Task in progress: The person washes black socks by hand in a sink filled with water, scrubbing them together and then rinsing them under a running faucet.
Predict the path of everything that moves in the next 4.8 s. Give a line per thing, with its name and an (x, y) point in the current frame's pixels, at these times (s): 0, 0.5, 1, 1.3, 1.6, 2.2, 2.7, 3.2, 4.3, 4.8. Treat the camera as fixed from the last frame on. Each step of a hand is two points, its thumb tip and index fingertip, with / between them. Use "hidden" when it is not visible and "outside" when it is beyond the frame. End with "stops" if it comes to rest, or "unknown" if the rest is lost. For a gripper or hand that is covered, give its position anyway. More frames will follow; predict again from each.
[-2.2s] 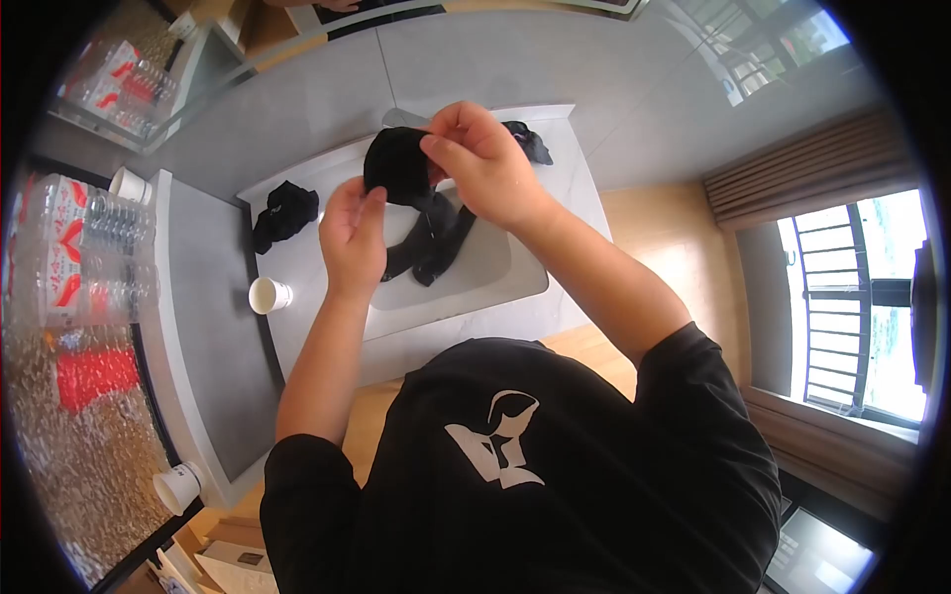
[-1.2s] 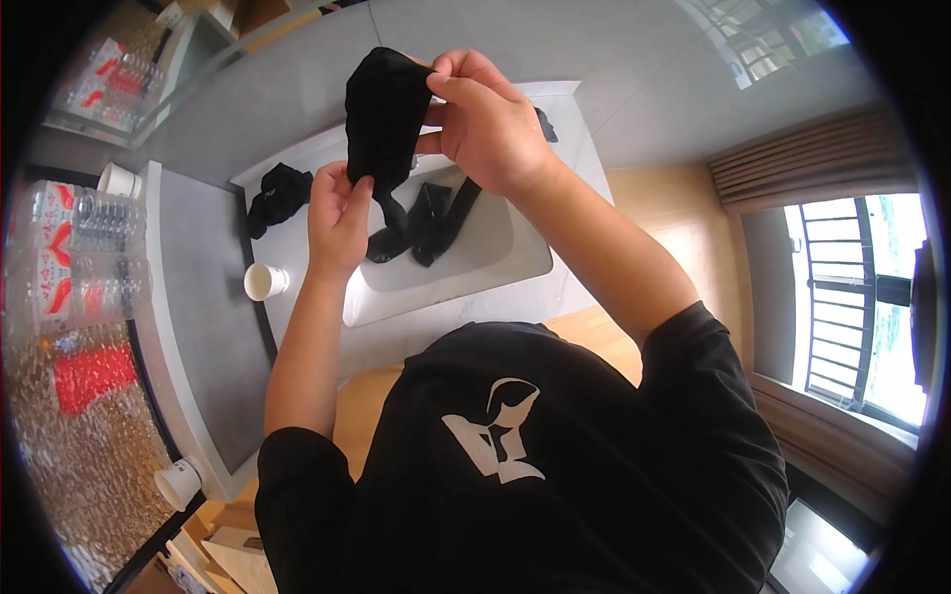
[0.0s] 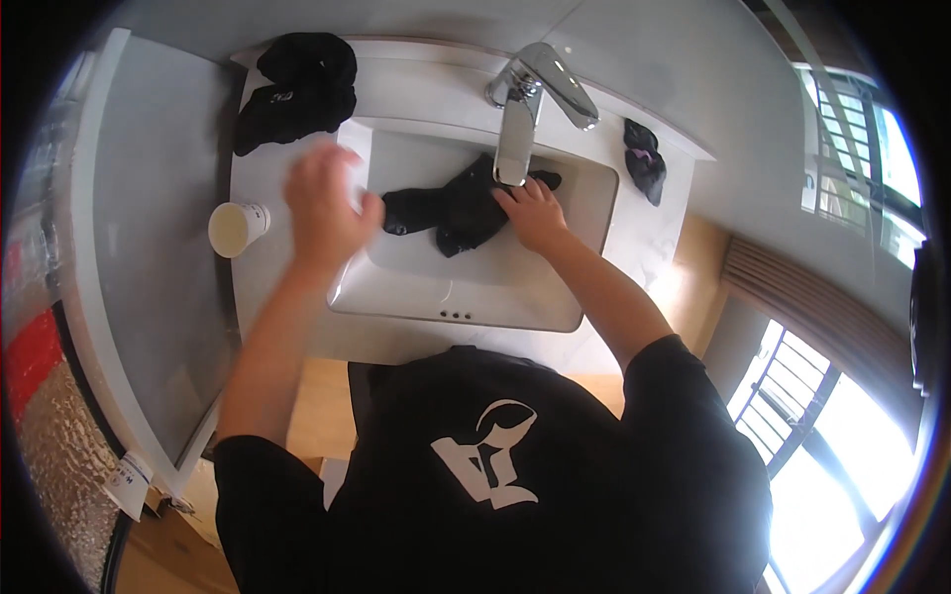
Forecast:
pair of black socks: (468, 205) (472, 215) (460, 229) (465, 243) (462, 234) (461, 220) (455, 220) (471, 236) (475, 240) (458, 225)
left hand: (360, 189)/(355, 158) (476, 244)/(449, 213) (439, 202)/(445, 215) (442, 235)/(440, 214) (454, 213)/(463, 213) (457, 225)/(446, 217) (444, 193)/(462, 204) (446, 232)/(455, 209) (462, 239)/(459, 229) (448, 207)/(449, 212)
right hand: (517, 216)/(497, 193) (494, 227)/(502, 226) (472, 246)/(481, 236) (497, 256)/(476, 243) (474, 230)/(472, 221) (488, 246)/(490, 226) (438, 244)/(446, 249) (491, 247)/(490, 235) (495, 245)/(504, 233) (467, 232)/(481, 234)

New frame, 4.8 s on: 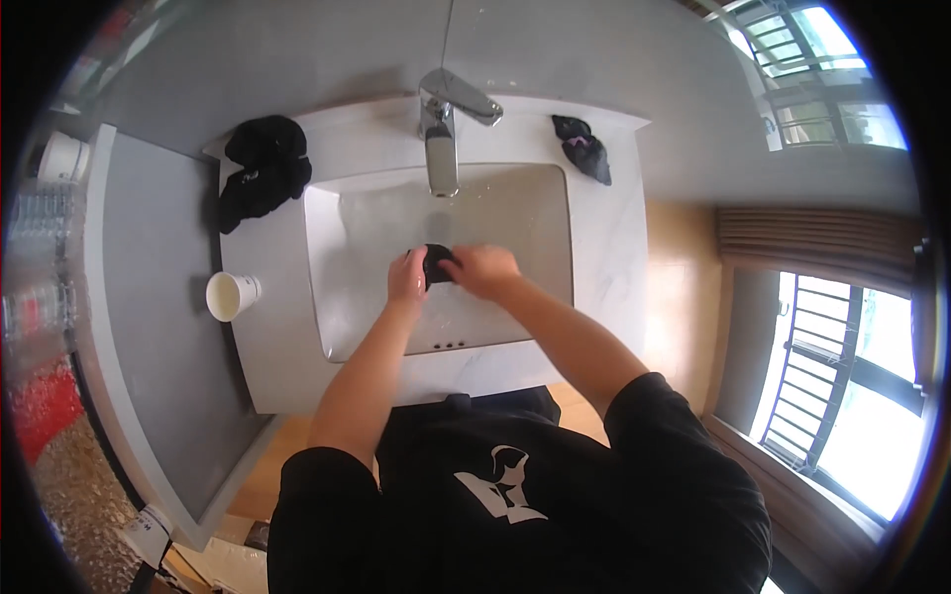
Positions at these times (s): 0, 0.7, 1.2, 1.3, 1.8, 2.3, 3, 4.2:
pair of black socks: (437, 264) (432, 255) (451, 226) (455, 231) (451, 226) (469, 229) (473, 263) (484, 286)
left hand: (422, 248)/(425, 255) (420, 225)/(433, 237) (448, 240)/(434, 208) (435, 251)/(435, 219) (441, 243)/(438, 223) (477, 258)/(473, 238) (456, 248)/(460, 242) (467, 270)/(479, 277)
right hand: (443, 266)/(458, 266) (429, 267)/(430, 262) (469, 232)/(476, 213) (476, 239)/(484, 212) (463, 236)/(457, 218) (487, 232)/(476, 200) (453, 292)/(455, 282) (478, 290)/(454, 272)

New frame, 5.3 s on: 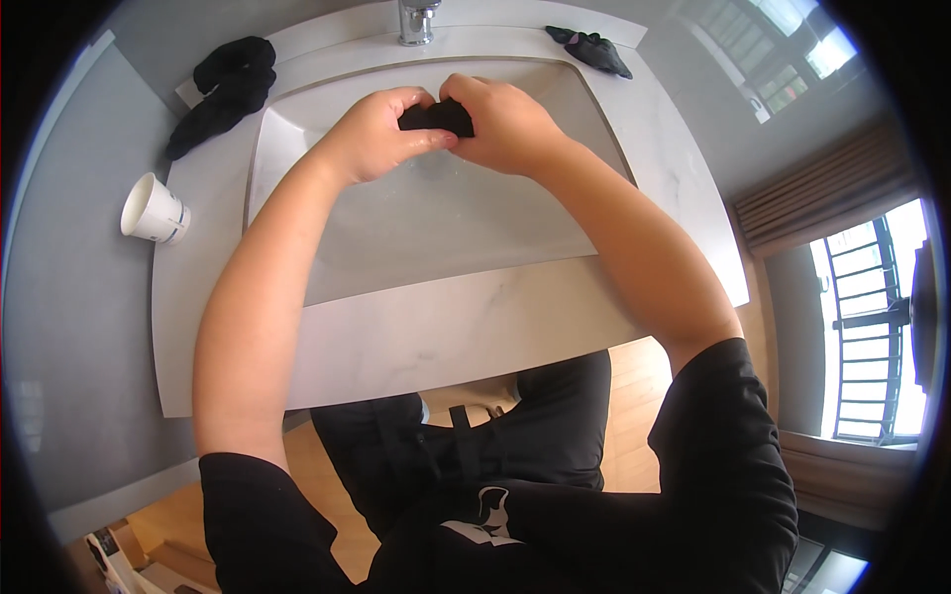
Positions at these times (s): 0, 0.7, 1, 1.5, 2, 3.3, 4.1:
pair of black socks: (438, 117) (445, 122) (438, 121) (439, 112) (444, 138) (435, 134) (442, 120)
left hand: (456, 135)/(437, 131) (426, 121)/(442, 100) (422, 155)/(425, 152) (451, 122)/(441, 129) (414, 131)/(443, 115) (416, 151)/(424, 128) (412, 140)/(426, 116)
right hand: (450, 135)/(456, 111) (443, 152)/(436, 136) (447, 130)/(441, 114) (443, 134)/(447, 93) (436, 188)/(447, 186) (456, 154)/(438, 145) (437, 144)/(439, 119)

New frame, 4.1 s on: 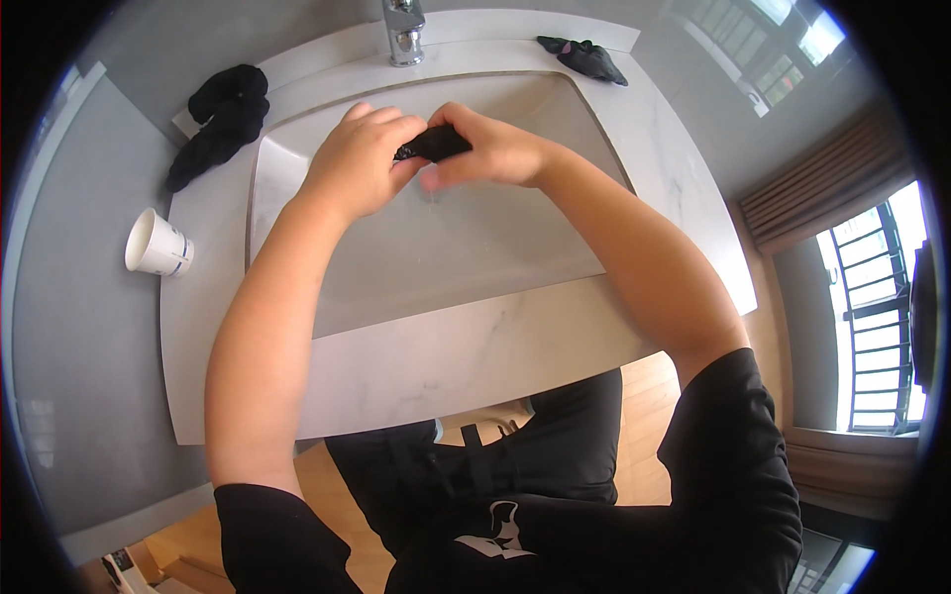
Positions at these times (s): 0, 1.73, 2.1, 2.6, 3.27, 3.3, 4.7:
pair of black socks: (432, 144) (330, 82) (423, 118) (429, 165) (432, 132) (433, 125) (384, 131)
left hand: (404, 165)/(416, 140) (351, 92)/(356, 113) (410, 140)/(400, 127) (417, 178)/(413, 154) (416, 159)/(425, 111) (414, 150)/(429, 101) (380, 140)/(366, 103)
right hand: (428, 170)/(430, 142) (469, 203)/(453, 196) (436, 94)/(444, 125) (439, 199)/(444, 191) (456, 140)/(462, 133) (458, 138)/(464, 130) (422, 110)/(414, 129)

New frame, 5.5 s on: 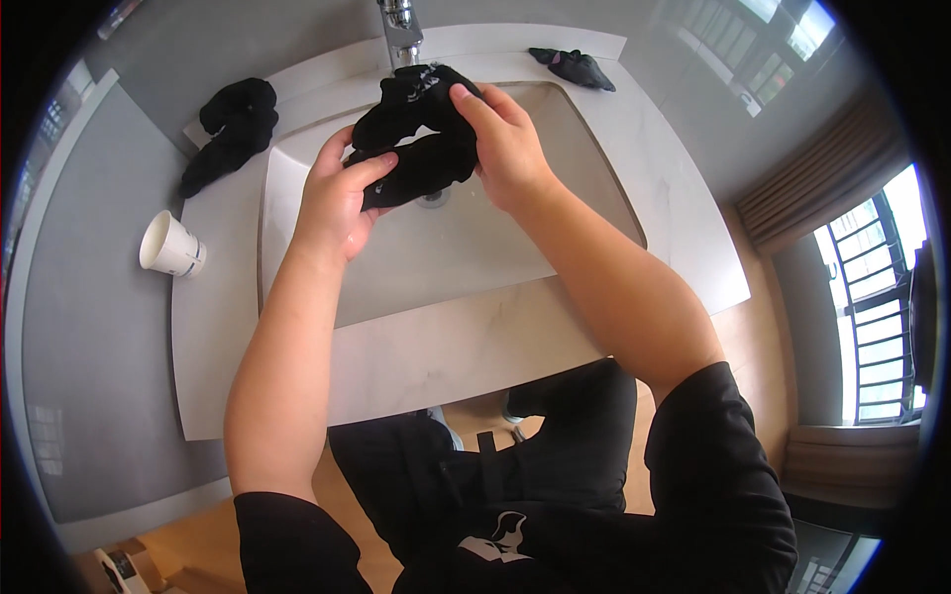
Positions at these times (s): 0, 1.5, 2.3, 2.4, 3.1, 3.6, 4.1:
pair of black socks: (421, 137) (411, 135) (377, 143) (382, 148) (316, 157) (323, 158) (300, 167)
left hand: (392, 153)/(378, 127) (338, 160)/(331, 135) (340, 119)/(354, 112) (358, 116)/(374, 111) (296, 140)/(275, 135) (302, 152)/(282, 145) (277, 159)/(261, 157)
right hand: (459, 88)/(443, 97) (438, 100)/(438, 96) (404, 142)/(401, 116) (400, 155)/(396, 125) (429, 119)/(432, 127) outside/(456, 19) (467, 5)/(457, 13)

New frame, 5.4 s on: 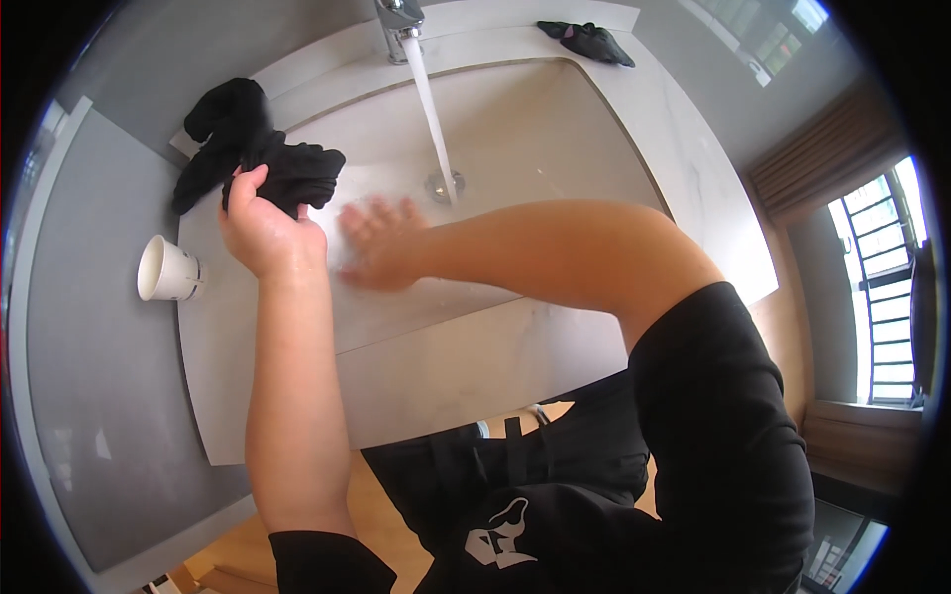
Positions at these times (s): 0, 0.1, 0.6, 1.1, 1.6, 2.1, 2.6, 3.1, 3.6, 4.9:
pair of black socks: (293, 174) (296, 171) (303, 172) (311, 166) stops
left hand: (262, 166)/(249, 160) (266, 164)/(251, 159) (271, 162)/(254, 157) (279, 160)/(262, 153) (287, 158)/(267, 149) stops
right hand: (345, 274)/(351, 214) (384, 222)/(402, 178) (397, 236)/(391, 192) (381, 258)/(375, 203) (470, 203)/(487, 163) (470, 211)/(451, 199) (483, 207)/(459, 196) (500, 191)/(464, 164) (498, 192)/(461, 160) (490, 203)/(451, 171)

